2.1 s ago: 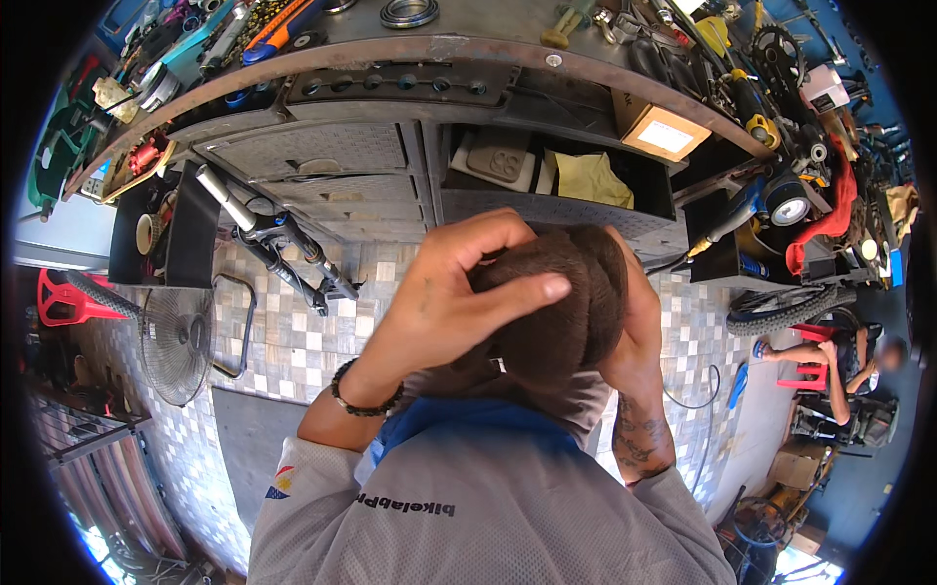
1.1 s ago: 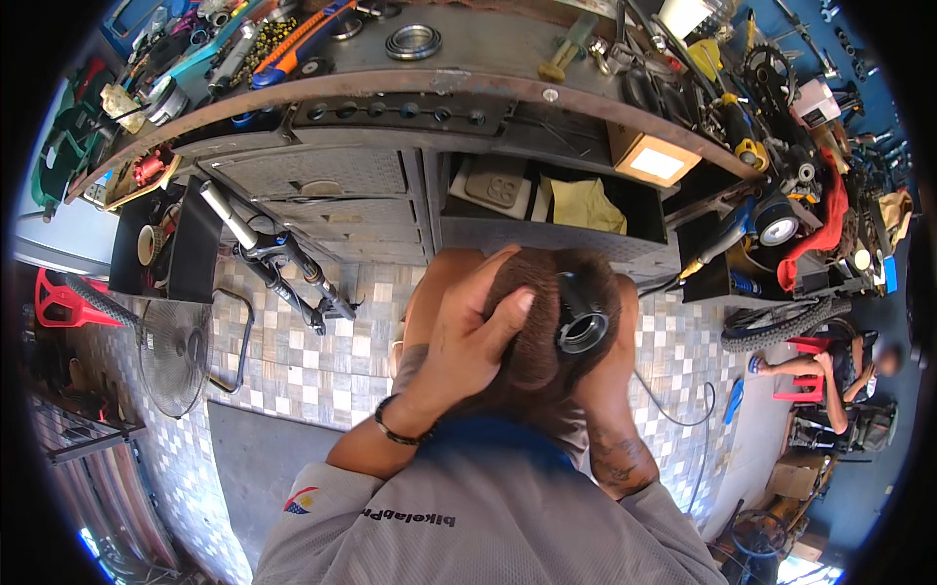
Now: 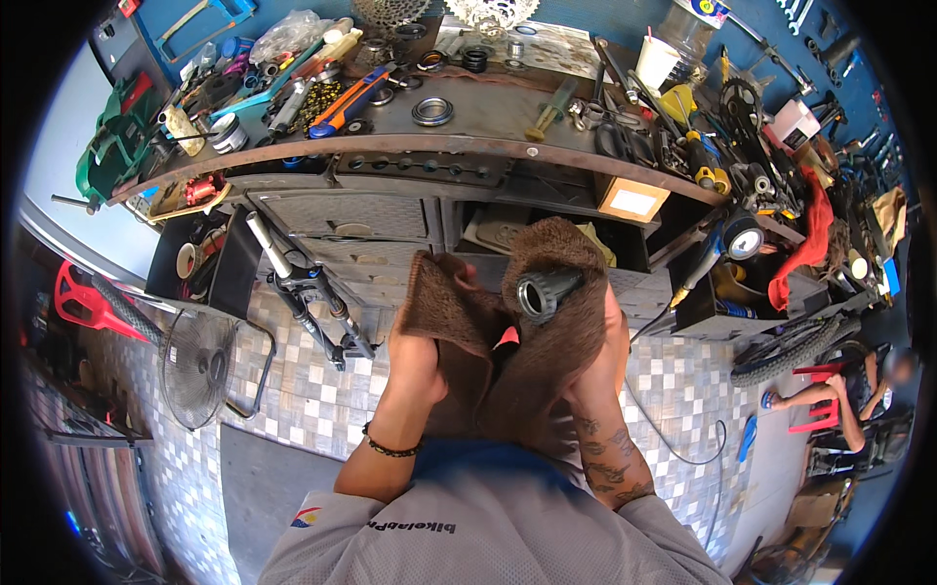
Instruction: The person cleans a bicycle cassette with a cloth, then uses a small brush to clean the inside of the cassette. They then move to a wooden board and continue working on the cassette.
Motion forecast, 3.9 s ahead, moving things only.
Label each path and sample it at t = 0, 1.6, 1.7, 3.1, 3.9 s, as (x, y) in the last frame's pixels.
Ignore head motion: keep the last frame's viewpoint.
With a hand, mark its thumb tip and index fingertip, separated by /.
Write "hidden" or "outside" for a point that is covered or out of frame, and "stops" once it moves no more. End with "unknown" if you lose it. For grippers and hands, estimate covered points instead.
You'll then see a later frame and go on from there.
brown cloth: (512, 329) (528, 325) (528, 325) (536, 328) (535, 330)
black splined freehub body: (545, 294) (563, 295) (565, 296) (603, 306) (600, 306)
left hand: (424, 279)/(449, 265) (462, 296)/(480, 275) (461, 297)/(480, 275) (458, 292)/(477, 271) (453, 292)/(474, 272)
right hand: (557, 306)/(564, 254) (583, 286)/(584, 257) (585, 287)/(584, 261) (604, 302)/(597, 287) (605, 304)/(599, 286)

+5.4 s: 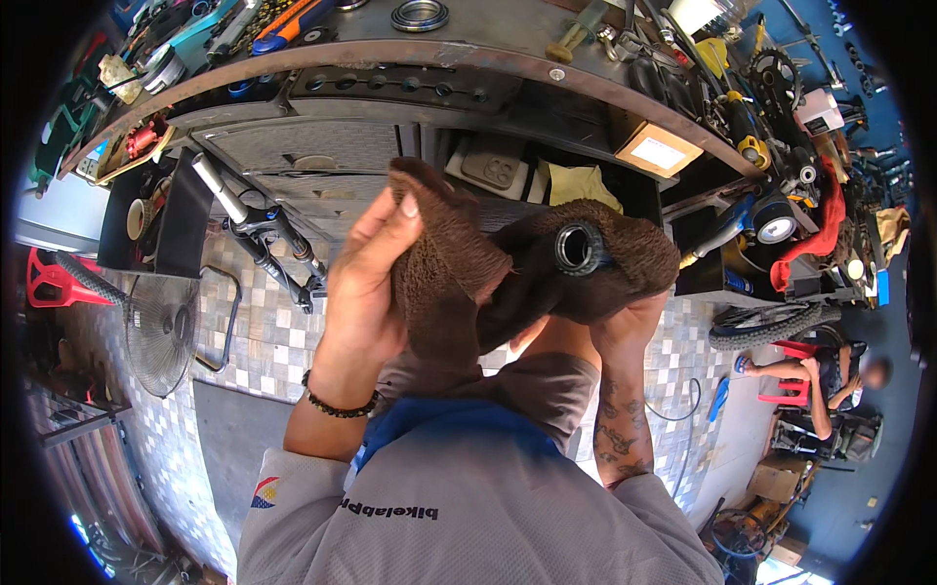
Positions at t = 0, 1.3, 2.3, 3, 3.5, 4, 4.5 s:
brown cloth: (512, 271) (503, 294) (511, 299) (496, 286) (448, 307) (533, 323) outside
black splined freehub body: (580, 249) (498, 267) (464, 252) (476, 278) (513, 318) (611, 372) (665, 319)
left hand: (419, 210)/(452, 194) (475, 257)/(495, 245) (432, 260)/(468, 220) (466, 311)/(452, 220) (449, 295)/(463, 276) (564, 295)/(570, 247) outside
right hand: (580, 282)/(617, 229) (542, 265)/(545, 242) (540, 307)/(545, 279) (492, 311)/(510, 245) (497, 340)/(497, 274) (600, 376)/(612, 327) (703, 326)/(665, 281)

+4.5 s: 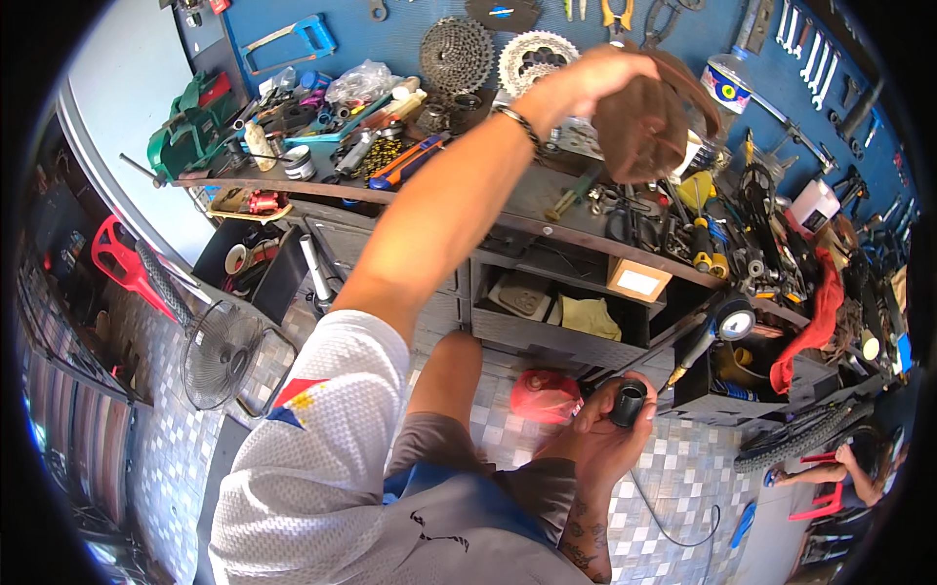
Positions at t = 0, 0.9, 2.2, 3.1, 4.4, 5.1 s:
brown cloth: (647, 120) (698, 206) stops
black splined freehub body: (628, 402) (560, 368) (559, 303) (551, 308) stops
thin black-handled brush: (265, 156) (260, 146) (395, 338) (433, 357) (418, 275) (421, 293)
left hand: (659, 72)/(659, 79) (251, 137)/(262, 142) (400, 354)/(399, 330) (454, 359)/(446, 330) (420, 279)/(423, 285) (429, 295)/(436, 285)
right hand: (658, 405)/(631, 375) (551, 381)/(572, 357) (558, 320)/(573, 265) (549, 333)/(564, 278) (547, 337)/(565, 286) (550, 338)/(566, 278)

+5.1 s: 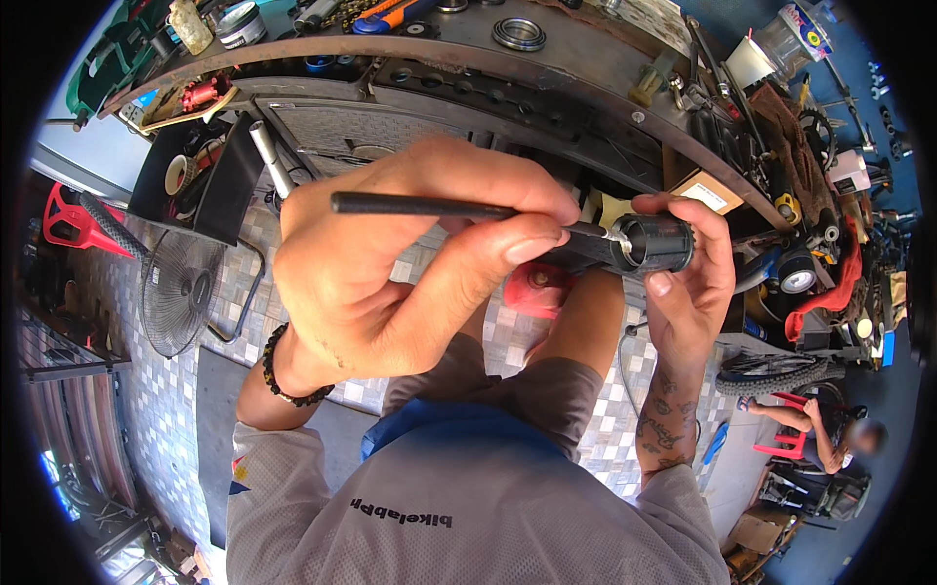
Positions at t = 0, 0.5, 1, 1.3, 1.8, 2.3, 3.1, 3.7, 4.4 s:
black splined freehub body: (651, 244) (652, 244) (655, 248) (656, 248) (663, 240) (673, 231) (674, 242) (669, 243) (657, 244)
thin black-handled brush: (490, 214) (495, 250) (503, 307) (511, 315) (519, 321) (536, 312) (550, 318) (545, 312) (528, 309)
left hand: (518, 224)/(523, 198) (533, 265)/(529, 231) (550, 314)/(549, 269) (557, 323)/(554, 285) (527, 323)/(552, 310) (540, 340)/(545, 331) (547, 297)/(560, 322) (546, 322)/(556, 313) (545, 326)/(541, 303)
right hand: (650, 279)/(670, 194) (667, 277)/(662, 190) (674, 273)/(651, 204) (681, 271)/(651, 207) (712, 255)/(647, 204) (724, 220)/(637, 201) (722, 210)/(626, 235) (727, 220)/(625, 233) (725, 226)/(623, 218)

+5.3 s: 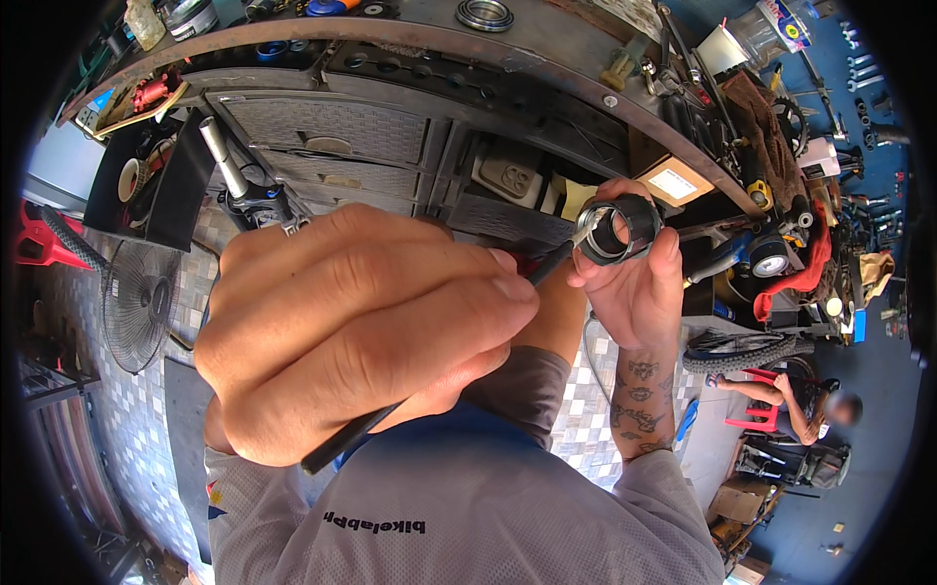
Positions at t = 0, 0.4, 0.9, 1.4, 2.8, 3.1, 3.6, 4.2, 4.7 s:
black splined freehub body: (616, 230) (615, 227) (615, 225) (615, 226) (609, 234) (602, 243) (623, 245) (609, 218) (610, 232)
thin black-handled brush: (476, 329) (461, 331) (492, 331) (490, 329) (283, 224) hidden outside (230, 138) (447, 328)
left hand: (514, 339)/(502, 288) (499, 343)/(481, 296) (521, 327)/(499, 308) (515, 327)/(497, 312) (247, 262)/(288, 198) unknown
right hand: (683, 227)/(593, 184) (680, 232)/(593, 185) (682, 232)/(596, 185) (682, 234)/(596, 186) (625, 267)/(610, 199) (607, 272)/(601, 205) (627, 278)/(627, 215) (638, 245)/(615, 171) (629, 255)/(617, 189)

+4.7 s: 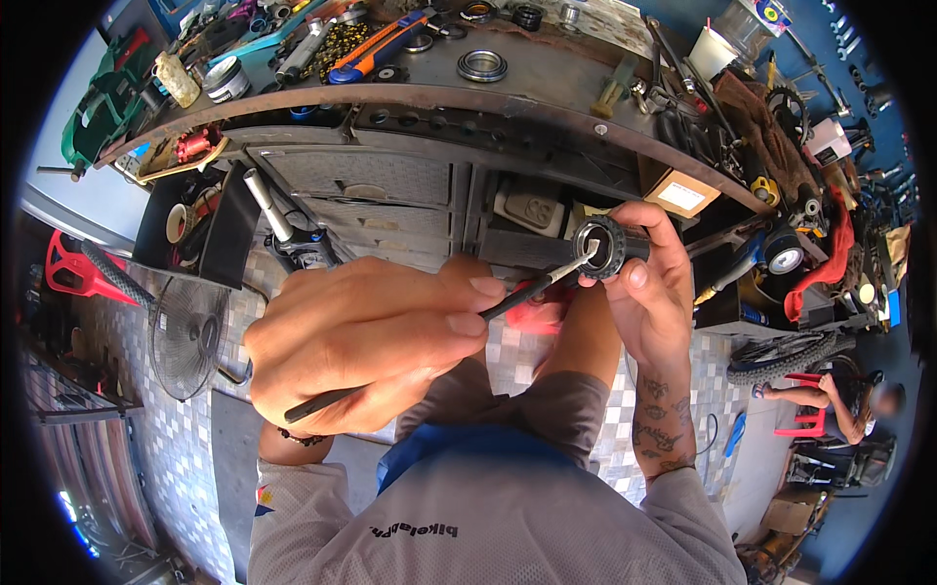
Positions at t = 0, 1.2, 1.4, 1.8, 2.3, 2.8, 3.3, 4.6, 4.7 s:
black splined freehub body: (609, 249) (597, 261) (596, 264) (594, 268) (600, 261) stops
thin black-handled brush: (454, 329) (431, 311) (426, 297) (430, 265) (451, 305) (462, 321) (478, 326) (478, 319) (475, 318)
left hand: (477, 364)/(456, 327) (458, 313)/(451, 279) (455, 299)/(446, 266) (461, 274)/(448, 244) (484, 311)/(475, 275) (489, 332)/(493, 300) (498, 339)/(501, 312) (492, 329)/(490, 310) (488, 327)/(486, 307)
right hand: (625, 267)/(613, 210) (598, 295)/(609, 224) (590, 302)/(609, 229) (584, 306)/(604, 234) (604, 278)/(601, 227) (627, 253)/(596, 228) (648, 226)/(601, 240) (650, 230)/(601, 232) (645, 235)/(600, 230)

